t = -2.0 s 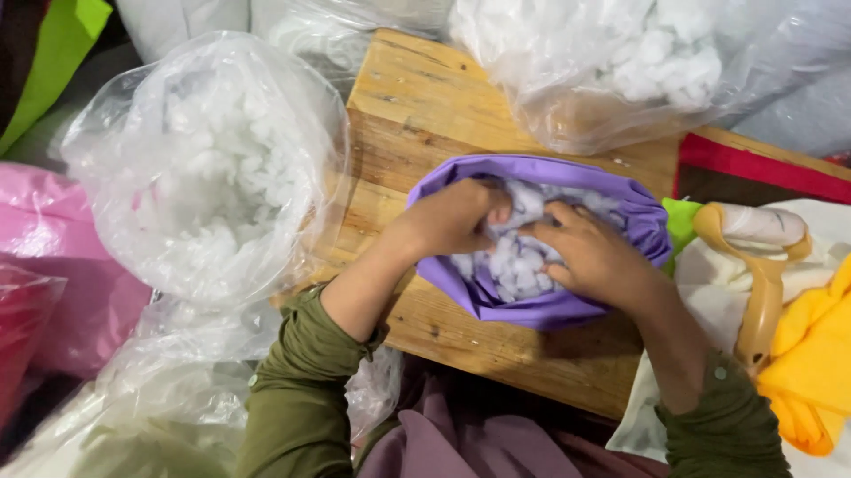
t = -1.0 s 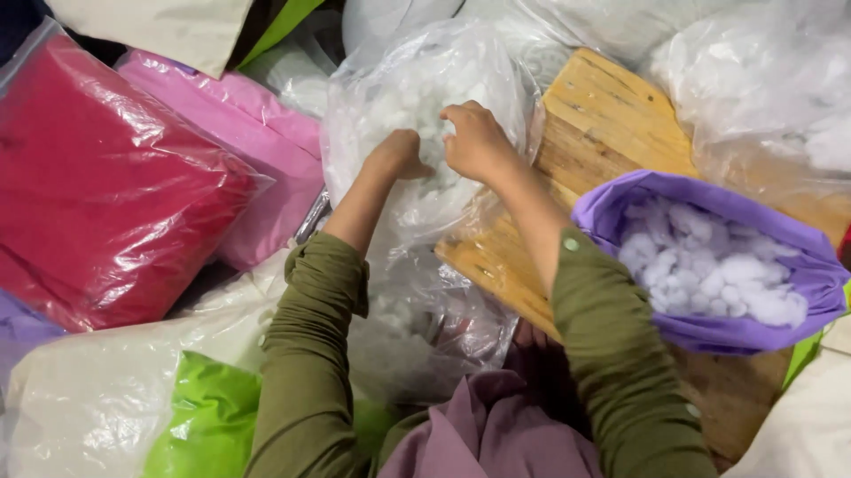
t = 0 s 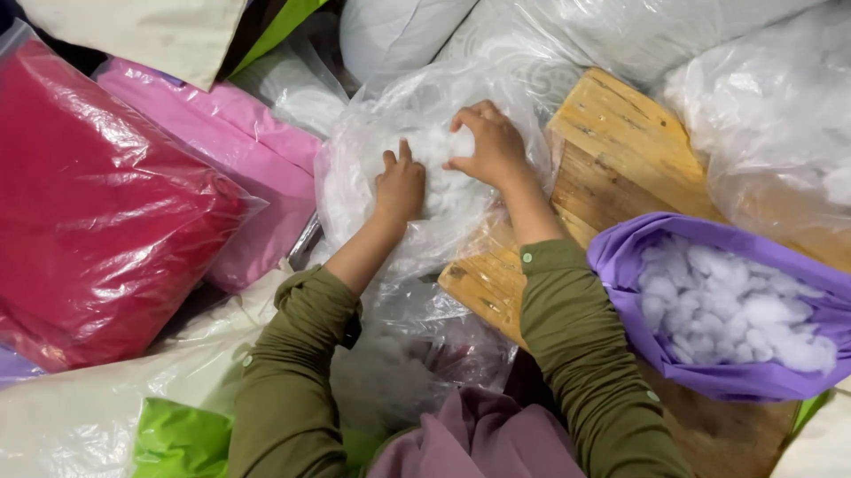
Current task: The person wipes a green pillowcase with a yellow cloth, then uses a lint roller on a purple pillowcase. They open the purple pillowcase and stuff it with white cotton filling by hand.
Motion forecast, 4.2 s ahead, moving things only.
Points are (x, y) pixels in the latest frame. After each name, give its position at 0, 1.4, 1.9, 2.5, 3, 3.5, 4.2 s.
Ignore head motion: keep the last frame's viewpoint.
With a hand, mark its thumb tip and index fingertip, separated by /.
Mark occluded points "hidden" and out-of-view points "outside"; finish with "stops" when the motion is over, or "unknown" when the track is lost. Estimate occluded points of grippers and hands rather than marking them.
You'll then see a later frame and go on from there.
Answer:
clump of white cotton filling: (439, 162) (484, 133) (841, 273) (777, 301) (770, 282) (766, 298) (721, 292)
left hand: (410, 187)/(412, 172) (528, 244)/(451, 101) (850, 298)/outside (781, 302)/(784, 285) (750, 301)/(820, 248) (729, 282)/(796, 249) (706, 298)/(727, 294)
right hand: (449, 172)/(449, 139) (509, 125)/(520, 105) (826, 286)/outside (814, 322)/(810, 277) (777, 324)/(788, 287) (817, 340)/(779, 328) (735, 331)/(717, 309)

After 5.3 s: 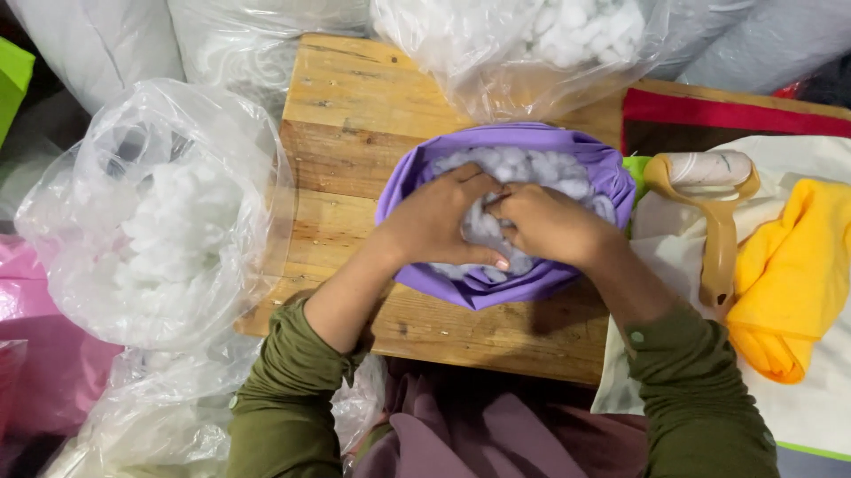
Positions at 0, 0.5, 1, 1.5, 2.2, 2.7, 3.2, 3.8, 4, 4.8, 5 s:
purple pillowcase: (503, 215) (503, 215) (499, 207) (522, 189) (532, 240) (522, 221) (529, 242) (535, 222) (536, 225) (518, 206) (519, 185)
left hand: (494, 253)/(497, 198) (414, 205)/(373, 204) (428, 190)/(407, 169) (377, 129)/(365, 121) (487, 245)/(493, 226) (403, 177)/(396, 176) (448, 254)/(446, 241) (454, 166)/(438, 152) (482, 201)/(476, 141) (438, 210)/(421, 147) (426, 190)/(427, 137)
right hand: (510, 232)/(496, 223) (557, 192)/(539, 187) (606, 191)/(636, 205) (670, 191)/(699, 172) (549, 263)/(538, 242) (575, 223)/(571, 195) (472, 259)/(489, 251) (664, 132)/(643, 135) (614, 152)/(590, 161) (641, 159)/(635, 190) (645, 148)/(633, 158)

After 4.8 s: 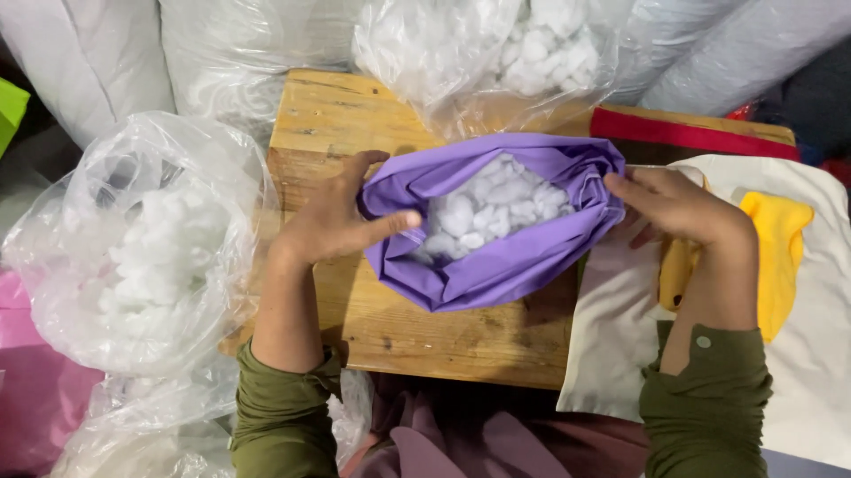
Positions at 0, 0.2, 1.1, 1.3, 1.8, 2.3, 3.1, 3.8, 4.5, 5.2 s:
purple pillowcase: (492, 219) (493, 200) (489, 278) (487, 265) (498, 265) (501, 263) (481, 253) (476, 238) stops
left hand: (415, 223)/(399, 167) (403, 206)/(403, 157) (447, 260)/(442, 254) (463, 287)/(470, 268) (408, 235)/(421, 212) (441, 265)/(442, 209) (449, 247)/(440, 241) (451, 288)/(461, 226) (442, 249)/(446, 228) (457, 196)/(460, 161)
right hand: (602, 172)/(601, 202) (606, 163)/(597, 173) (536, 255)/(524, 258) (516, 263)/(502, 233) (542, 304)/(517, 250) (505, 271)/(490, 242) (518, 275)/(516, 282) (499, 300)/(485, 269) (506, 236)/(509, 224) (506, 234)/(503, 207)

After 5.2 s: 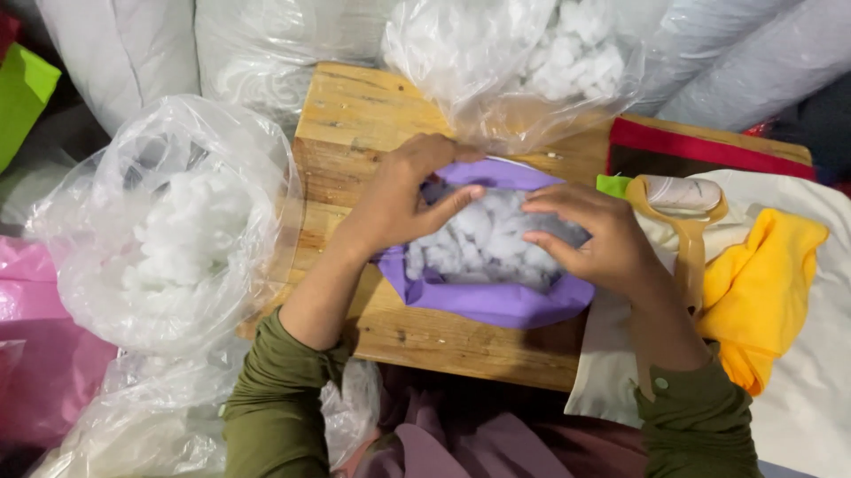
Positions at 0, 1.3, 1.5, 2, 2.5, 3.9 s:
clump of white cotton filling: hidden (561, 9) (588, 44) (513, 228) (539, 229) (493, 234)
left hand: (485, 195)/(490, 162) (412, 76)/(396, 44) (490, 149)/(452, 16) (494, 245)/(510, 200) (453, 256)/(484, 229) (455, 260)/(494, 181)
right hand: (528, 236)/(526, 209) (567, 20)/(563, 5) (587, 51)/(601, 23) (524, 251)/(524, 226) (552, 268)/(600, 190) (535, 248)/(522, 229)

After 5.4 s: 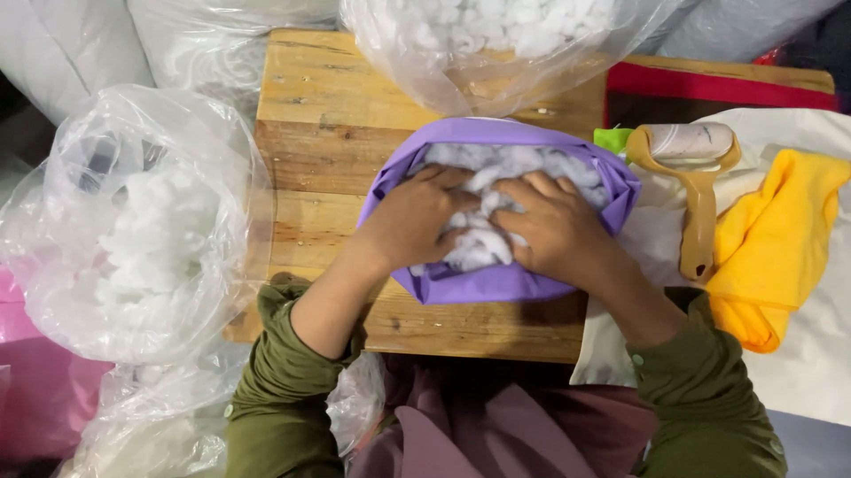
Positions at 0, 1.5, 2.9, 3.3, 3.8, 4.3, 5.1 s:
purple pillowcase: (496, 211) (496, 211) (507, 196) (500, 155) (496, 184) (503, 242) (501, 299)
left hand: (457, 237)/(475, 209) (473, 252)/(486, 218) (380, 166)/(384, 185) (370, 170)/(372, 96) (337, 161)/(347, 132) (340, 228)/(330, 210) (366, 245)/(362, 211)
right hand: (500, 239)/(494, 223) (521, 243)/(513, 194) (638, 170)/(631, 164) (628, 151)/(613, 130) (638, 185)/(654, 154) (700, 232)/(698, 180) (668, 292)/(672, 200)

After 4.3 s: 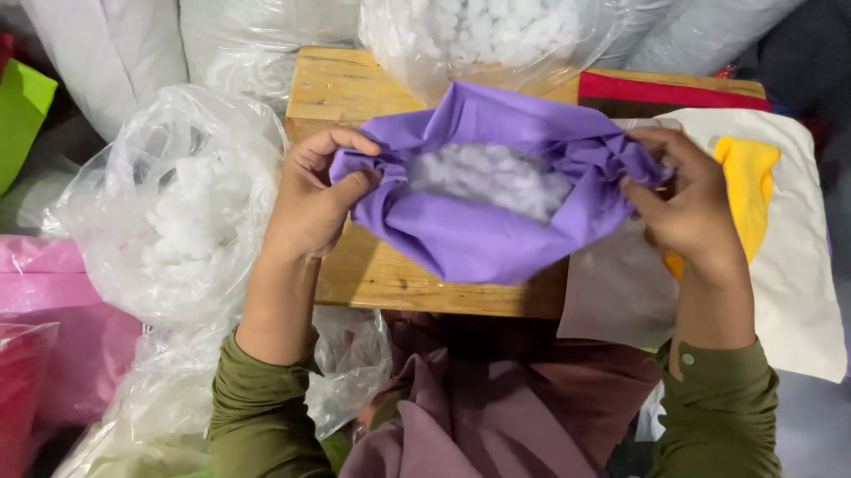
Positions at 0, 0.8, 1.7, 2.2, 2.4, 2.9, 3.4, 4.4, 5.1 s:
purple pillowcase: (495, 183) (494, 234) (498, 223) stops
clump of white cotton filling: hidden hidden hidden hidden hidden (213, 227) (186, 233) (493, 221) (472, 226)
small tuft of white cotton filling: hidden hidden hidden hidden hidden hidden hidden (294, 254) (327, 195)
left hand: (367, 168)/(363, 147) (386, 186)/(381, 166) (387, 222)/(417, 174) (232, 214)/(226, 180) (208, 263)/(146, 203) (243, 275)/(152, 201) (210, 244)/(125, 191) (470, 283)/(461, 205) (329, 223)/(322, 224)
right hand: (648, 176)/(642, 133) (626, 223)/(623, 148) (516, 269)/(504, 174) (456, 337)/(448, 321) (324, 356)/(309, 344) (258, 260)/(208, 224) (197, 248)/(164, 220) (519, 268)/(515, 192) (509, 258)/(488, 227)

